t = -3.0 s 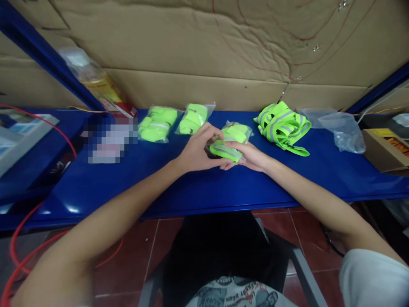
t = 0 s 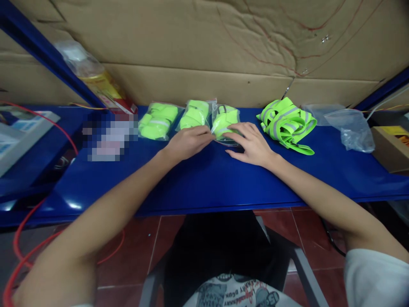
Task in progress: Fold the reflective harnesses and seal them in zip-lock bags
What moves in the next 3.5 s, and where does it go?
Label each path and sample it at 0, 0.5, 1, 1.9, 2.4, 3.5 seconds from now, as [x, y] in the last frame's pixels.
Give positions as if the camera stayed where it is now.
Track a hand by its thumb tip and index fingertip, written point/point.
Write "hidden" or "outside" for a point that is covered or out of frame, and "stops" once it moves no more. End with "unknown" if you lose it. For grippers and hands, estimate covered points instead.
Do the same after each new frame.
zip-lock bag with folded neon reflective harness: [226, 123] [228, 123] [228, 126] [238, 143] [230, 158] [229, 159]
left hand: [211, 140]/[215, 141] [221, 141]/[222, 141] [220, 145]/[220, 146] [217, 139]/[225, 135] [222, 128]/[221, 141] [222, 132]/[223, 135]
right hand: [227, 150]/[222, 136] [231, 143]/[227, 142] [229, 148]/[227, 150] [247, 122]/[243, 120] [236, 127]/[228, 134] [239, 124]/[238, 130]

